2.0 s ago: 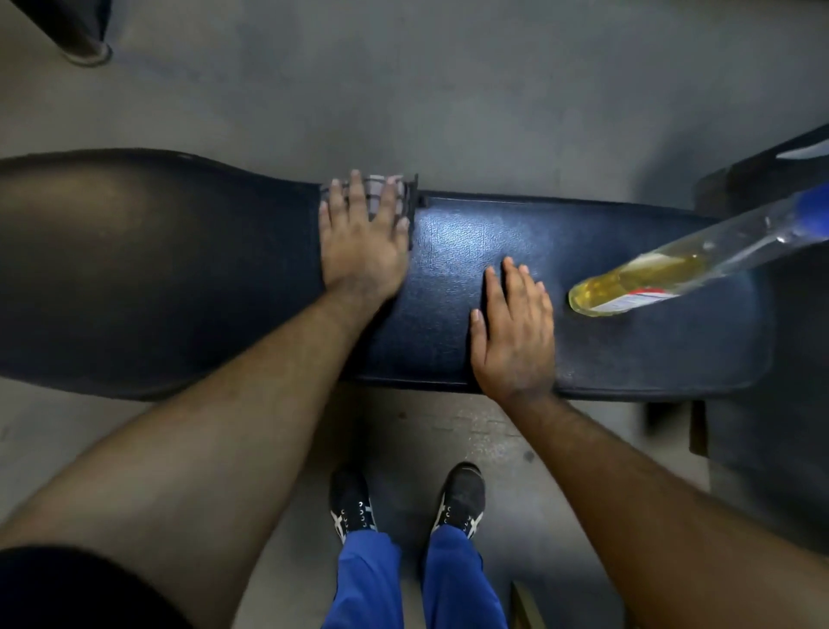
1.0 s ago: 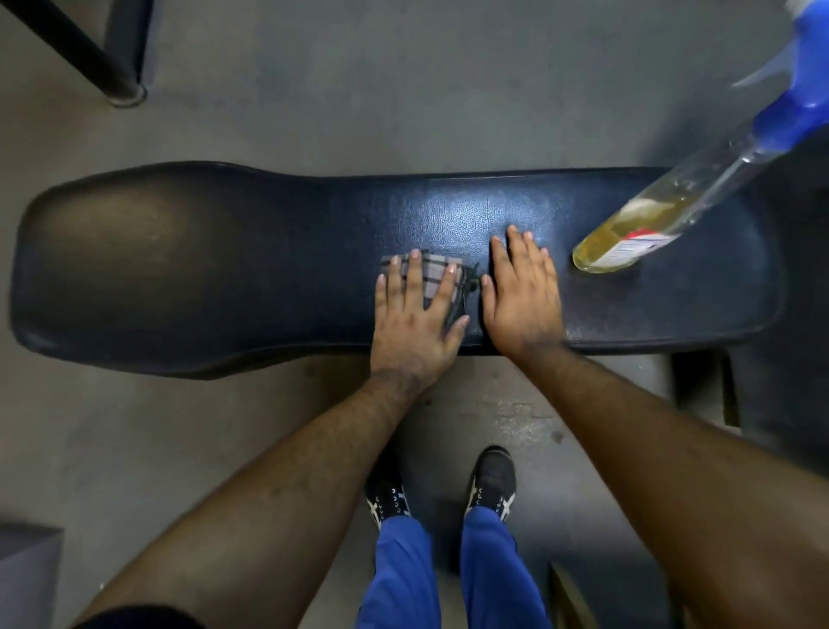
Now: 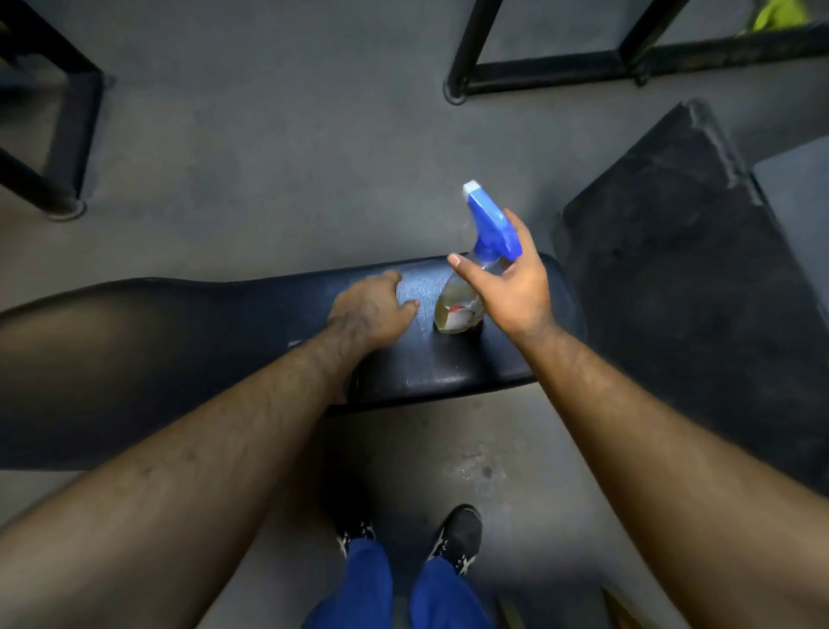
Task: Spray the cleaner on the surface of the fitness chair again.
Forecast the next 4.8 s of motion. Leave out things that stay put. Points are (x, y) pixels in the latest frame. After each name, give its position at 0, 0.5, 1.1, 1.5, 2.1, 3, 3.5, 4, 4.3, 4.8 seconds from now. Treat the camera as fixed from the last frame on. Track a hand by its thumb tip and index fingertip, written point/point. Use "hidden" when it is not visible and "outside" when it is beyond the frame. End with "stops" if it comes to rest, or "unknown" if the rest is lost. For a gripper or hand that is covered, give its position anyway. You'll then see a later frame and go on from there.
clear spray bottle with blue trigger: (477, 270) (408, 289) (415, 373) (482, 358) (561, 357) (516, 423) (462, 443) (399, 417) (393, 405) (256, 317)
left hand: (414, 297)/(396, 274) (343, 308)/(321, 288) (357, 332)/(332, 306) (440, 324)/(415, 288) (523, 327)/(486, 292) (447, 335)/(421, 307) (387, 342)/(372, 307) (330, 344)/(302, 319) (327, 347)/(299, 322) (224, 341)/(195, 310)
right hand: (449, 254)/(499, 217) (357, 238)/(376, 243) (368, 311)/(386, 317) (446, 295)/(459, 302) (541, 286)/(550, 299) (491, 359)/(502, 372) (424, 378)/(438, 389) (358, 354)/(375, 362) (346, 344)/(367, 351) (191, 248)/(221, 264)

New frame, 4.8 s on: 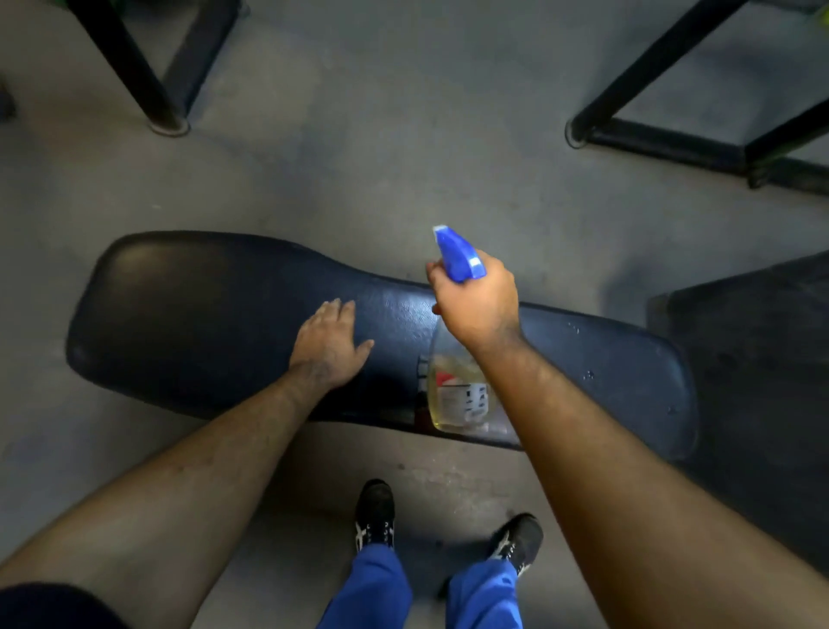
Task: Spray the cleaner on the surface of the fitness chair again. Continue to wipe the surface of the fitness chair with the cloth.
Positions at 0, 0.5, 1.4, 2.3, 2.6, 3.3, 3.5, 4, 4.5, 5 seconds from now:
checkered cloth: (426, 389) (426, 389) (426, 389) (453, 390) (478, 403) (501, 321) (487, 341) (536, 340) (512, 416) (592, 398)
clear spray bottle with blue trigger: (457, 344) (398, 286) (401, 270) (402, 285) stops
left hand: (371, 338)/(347, 296) (360, 352)/(335, 313) (361, 351)/(337, 314) (400, 399)/(392, 369) (430, 389)/(428, 358) (440, 379)/(430, 346) (440, 379)/(430, 346) (440, 381)/(430, 348) (466, 389)/(461, 358) (511, 362)/(502, 333)
right hand: (431, 263)/(447, 284) (392, 237)/(398, 246) (391, 292)/(436, 260) (438, 414)/(426, 374) (454, 426)/(444, 388) (479, 325)/(470, 299) (464, 362)/(450, 333) (504, 342)/(515, 314) (493, 445)/(482, 407) (558, 400)/(566, 369)

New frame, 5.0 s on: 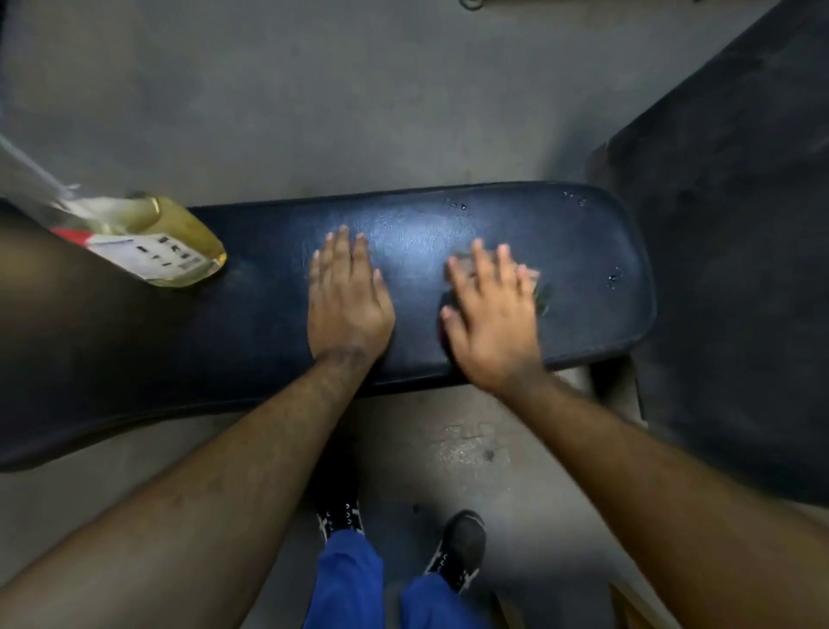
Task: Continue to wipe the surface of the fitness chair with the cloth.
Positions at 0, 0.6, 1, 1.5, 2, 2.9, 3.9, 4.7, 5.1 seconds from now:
checkered cloth: (499, 292) (479, 209) (442, 227) (488, 224) (535, 285) (620, 240) (617, 200) (620, 280) (553, 265)
left hand: (372, 274)/(354, 239) (373, 271)/(350, 237) (373, 271)/(350, 238) (374, 274)/(351, 240) (426, 279)/(423, 237) (497, 239)/(473, 203) (497, 241)/(473, 203) (498, 248)/(483, 208) (417, 274)/(387, 231)
right hand: (447, 308)/(454, 262) (430, 235)/(428, 198) (417, 275)/(394, 237) (441, 248)/(459, 206) (501, 319)/(490, 269) (581, 275)/(569, 228) (569, 229)/(564, 193) (582, 297)/(598, 260) (510, 283)/(527, 245)

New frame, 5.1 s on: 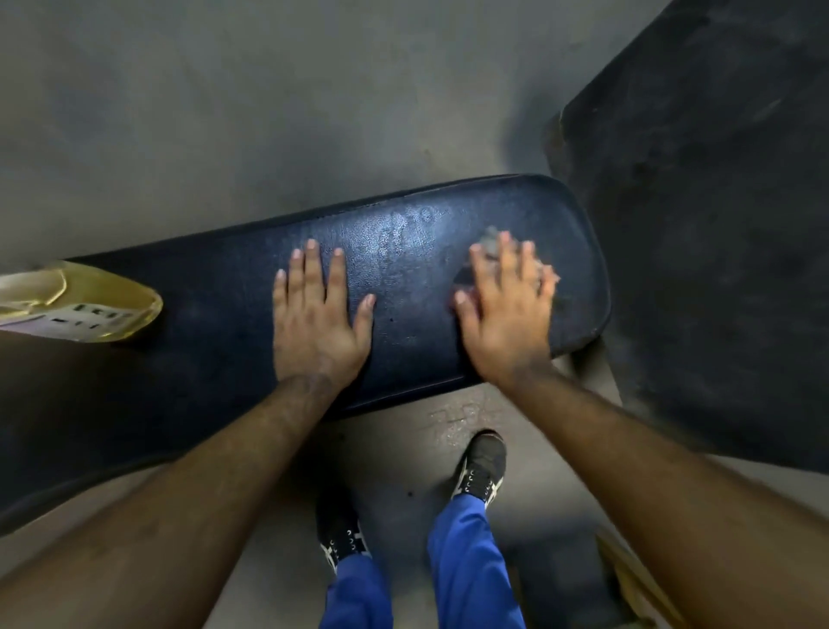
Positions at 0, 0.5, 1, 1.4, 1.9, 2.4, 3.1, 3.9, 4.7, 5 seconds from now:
checkered cloth: (499, 275) (408, 221) (419, 272) (373, 382) (355, 308) (291, 263) (279, 369) (252, 320) (145, 282) (179, 304)
clear spray bottle with blue trigger: (52, 303) (52, 303) (52, 303) (52, 303) (52, 303) (52, 303) (52, 303) (52, 303) outside outside
left hand: (364, 295)/(330, 253) (356, 293)/(319, 254) (346, 296)/(320, 257) (301, 324)/(304, 279) (235, 350)/(219, 304) (235, 349)/(215, 303) (201, 361)/(212, 323) (53, 373)/outside outside outside
right hand: (460, 294)/(475, 250) (393, 238)/(377, 205) (388, 307)/(383, 258) (345, 433)/(334, 370) (343, 343)/(335, 281) (268, 311)/(258, 258) (261, 420)/(248, 356) (204, 345)/(248, 287) (101, 317)/(133, 239) (144, 341)/(173, 268)

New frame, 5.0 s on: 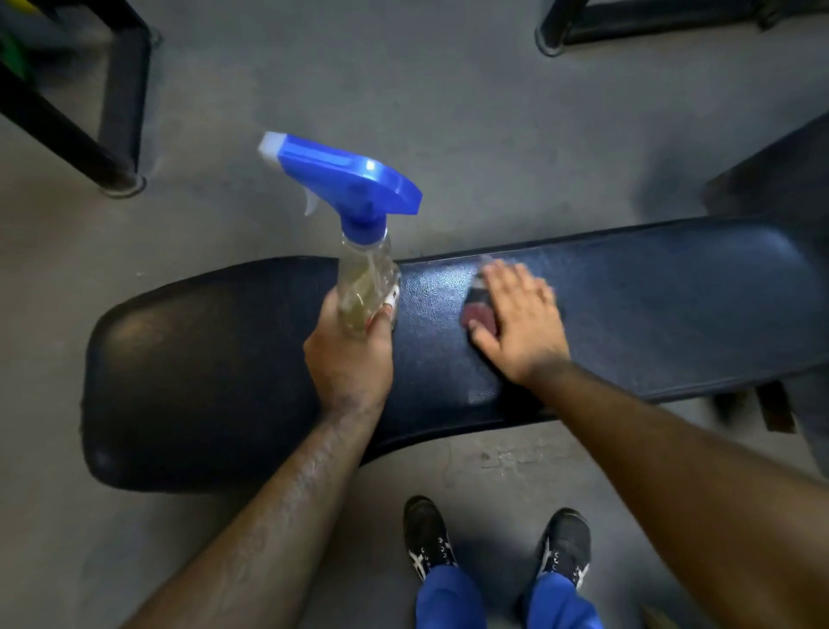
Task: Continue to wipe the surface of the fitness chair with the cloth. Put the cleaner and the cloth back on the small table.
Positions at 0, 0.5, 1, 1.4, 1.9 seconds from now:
checkered cloth: (497, 298) (499, 384) (587, 457) outside outside
clear spray bottle with blue trigger: (367, 259) (411, 297) (473, 330) outside outside
left hand: (382, 303)/(361, 289) (432, 346)/(413, 327) (483, 404)/(459, 376) outside/(821, 622) outside
right hand: (471, 325)/(486, 271) (469, 439)/(475, 361) (588, 425)/(575, 417) outside outside

